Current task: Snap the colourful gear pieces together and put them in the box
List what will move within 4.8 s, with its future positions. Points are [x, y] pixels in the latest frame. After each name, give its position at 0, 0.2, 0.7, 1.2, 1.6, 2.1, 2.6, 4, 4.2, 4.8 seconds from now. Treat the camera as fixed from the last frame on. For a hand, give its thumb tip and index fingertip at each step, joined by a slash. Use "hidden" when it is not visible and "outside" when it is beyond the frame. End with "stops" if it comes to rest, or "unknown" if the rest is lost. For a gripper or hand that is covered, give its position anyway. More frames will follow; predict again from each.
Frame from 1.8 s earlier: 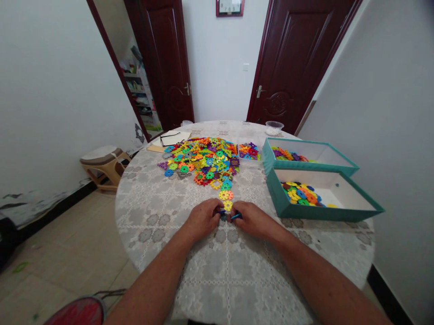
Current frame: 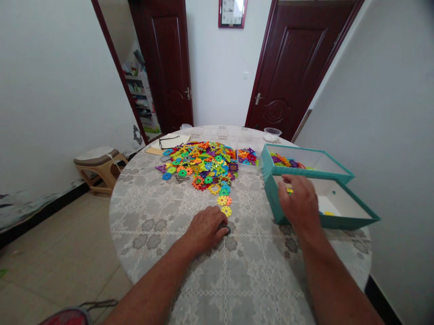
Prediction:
black round gear: [227, 230] [226, 230] [224, 229] [223, 228] [222, 228] [246, 197] hidden hidden hidden hidden
left hand: [226, 231]/[225, 225] [226, 237]/[226, 226] [222, 235]/[224, 225] [221, 234]/[221, 228] [221, 238]/[219, 229] [223, 226]/[223, 217] [223, 226]/[225, 217] [219, 221]/[224, 217] [218, 217]/[223, 214] [219, 216]/[222, 211]
right hand: [281, 183]/[280, 179] [243, 209]/[240, 209] [231, 231]/[228, 228] [229, 233]/[224, 229] [229, 233]/[224, 230] [251, 201]/[246, 197] [236, 203]/[233, 192] [226, 211]/[225, 210] [226, 212]/[227, 209] [226, 214]/[224, 207]

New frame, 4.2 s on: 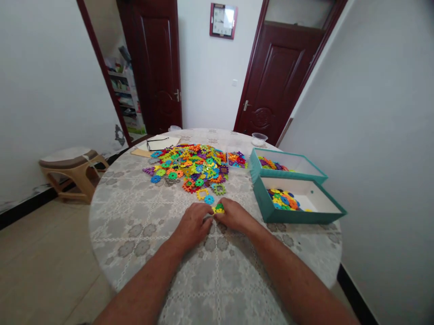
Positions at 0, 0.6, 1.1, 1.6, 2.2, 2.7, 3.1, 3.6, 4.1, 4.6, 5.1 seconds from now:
yellow round gear: [216, 211] [216, 213] [215, 214] [237, 192] hidden hidden hidden hidden hidden hidden hidden
light blue round gear: [209, 200] [209, 200] [209, 200] [209, 200] [209, 200] [209, 200] [209, 200] [212, 209] [212, 215] stops
yellow toothed frame piece: [203, 194] [203, 194] [203, 194] [203, 194] [203, 194] [203, 194] [203, 194] [207, 211] [207, 217] stops
lime green square frame piece: [218, 189] [218, 189] [218, 189] [218, 189] [218, 189] [217, 188] [217, 193] [223, 211] [221, 215] [222, 213] [221, 210]
left hand: [210, 220]/[215, 216] [211, 218]/[214, 213] [210, 217]/[213, 211] [211, 216]/[212, 213] [202, 210]/[205, 203] [203, 217]/[207, 204] [203, 217]/[206, 203] [203, 217]/[209, 206] [208, 220]/[214, 211] [209, 211]/[211, 211] [204, 202]/[206, 208]
right hand: [217, 214]/[219, 211] [218, 216]/[216, 210] [218, 217]/[216, 210] [240, 194]/[236, 193] [264, 188]/[256, 178] [216, 193]/[220, 182] [213, 195]/[213, 189] [216, 214]/[214, 206] [216, 221]/[212, 212] [218, 216]/[213, 209] [217, 213]/[210, 206]

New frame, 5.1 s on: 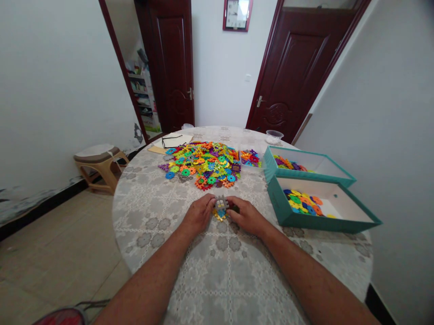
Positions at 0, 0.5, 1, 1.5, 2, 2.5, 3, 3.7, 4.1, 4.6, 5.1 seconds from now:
light blue round gear: [222, 213] [221, 213] [221, 210] [223, 213] [223, 213] [223, 213] [222, 212] [218, 211] [233, 209] hidden hidden
yellow toothed frame piece: [219, 215] [219, 213] [220, 206] [223, 211] [292, 157] hidden hidden hidden hidden hidden hidden
lime green square frame piece: [233, 209] hidden hidden hidden [240, 212] [233, 210] hidden hidden [234, 218] stops
grey toothed frame piece: [220, 204] [204, 201] [209, 209] hidden hidden hidden hidden hidden hidden hidden hidden
left hand: [216, 200]/[218, 205] [203, 193]/[206, 192] [213, 195]/[215, 194] [223, 210]/[223, 201] [215, 220]/[219, 211] [220, 217]/[220, 211] [220, 216]/[220, 212] [219, 217]/[217, 210] [221, 217]/[216, 212] [218, 215]/[216, 212] [217, 213]/[216, 211]
right hand: [229, 212]/[222, 204] [226, 219]/[218, 204] [225, 213]/[219, 200] [225, 210]/[221, 205] [289, 157]/[291, 154] [231, 213]/[227, 206] [226, 215]/[226, 213] [224, 213]/[221, 208] [237, 205]/[231, 206] [295, 156]/[289, 149] [239, 230]/[229, 215]

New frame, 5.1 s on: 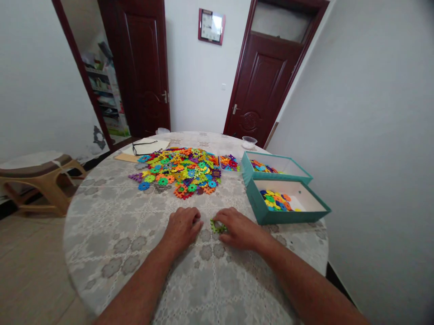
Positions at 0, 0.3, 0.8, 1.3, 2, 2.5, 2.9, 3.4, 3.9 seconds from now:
lime green square frame piece: [218, 227] [225, 229] [250, 202] [280, 164] hidden hidden hidden hidden hidden
right hand: [223, 237]/[212, 223] [228, 237]/[220, 223] [255, 209]/[247, 197] [279, 166]/[279, 162] unknown

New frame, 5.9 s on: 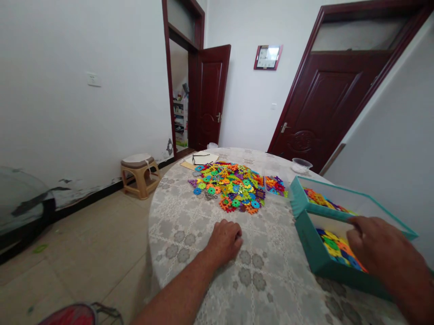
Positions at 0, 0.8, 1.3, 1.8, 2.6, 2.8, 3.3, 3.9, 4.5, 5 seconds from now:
handful of colourful gear pieces: [205, 185] [205, 185] [205, 183] [207, 186] [228, 220] [241, 231] [242, 235] [243, 246] stops
lime green toothed piece: hidden hidden hidden hidden hidden hidden hidden [273, 251] [272, 248] [264, 242]
left hand: [239, 241]/[240, 238] [204, 186]/[200, 176] [207, 173]/[204, 166] [211, 181]/[210, 175] [230, 212]/[226, 203] [240, 215]/[237, 205] [241, 244]/[240, 223] [237, 240]/[240, 224] [237, 239]/[242, 226] [229, 223]/[229, 216]

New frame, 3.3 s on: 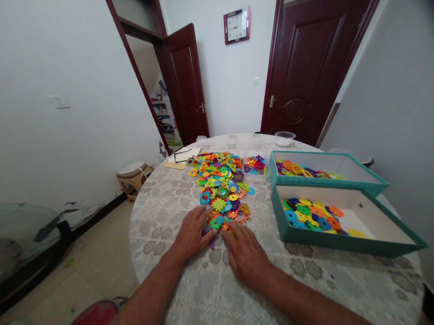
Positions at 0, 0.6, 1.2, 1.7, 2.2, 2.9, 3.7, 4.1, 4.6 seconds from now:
handful of colourful gear pieces: [218, 221] [221, 231] stops
orange square toothed piece: hidden hidden hidden [201, 214] [196, 218] [193, 216] stops
purple triangular toothed piece: [210, 239] [210, 239] [210, 239] [210, 239] [210, 239] [210, 239] [209, 229] [214, 222] [209, 216]
lime green toothed piece: hidden [241, 231] [240, 229] [230, 225] [230, 228] [230, 226] [230, 225] [232, 224] [228, 225]
left hand: [214, 231]/[212, 211] [209, 228]/[212, 212] [208, 227]/[212, 214] [199, 215]/[200, 208] [195, 214]/[198, 209] [189, 213]/[193, 207] [200, 241]/[204, 237] [206, 230]/[212, 228] [203, 221]/[206, 215]
right hand: [234, 251]/[222, 233] [248, 234]/[236, 226] [241, 231]/[238, 231] [231, 223]/[232, 228] [231, 226]/[229, 225] [233, 223]/[232, 228] [234, 221]/[231, 221] [234, 220]/[230, 216] [231, 222]/[227, 221]

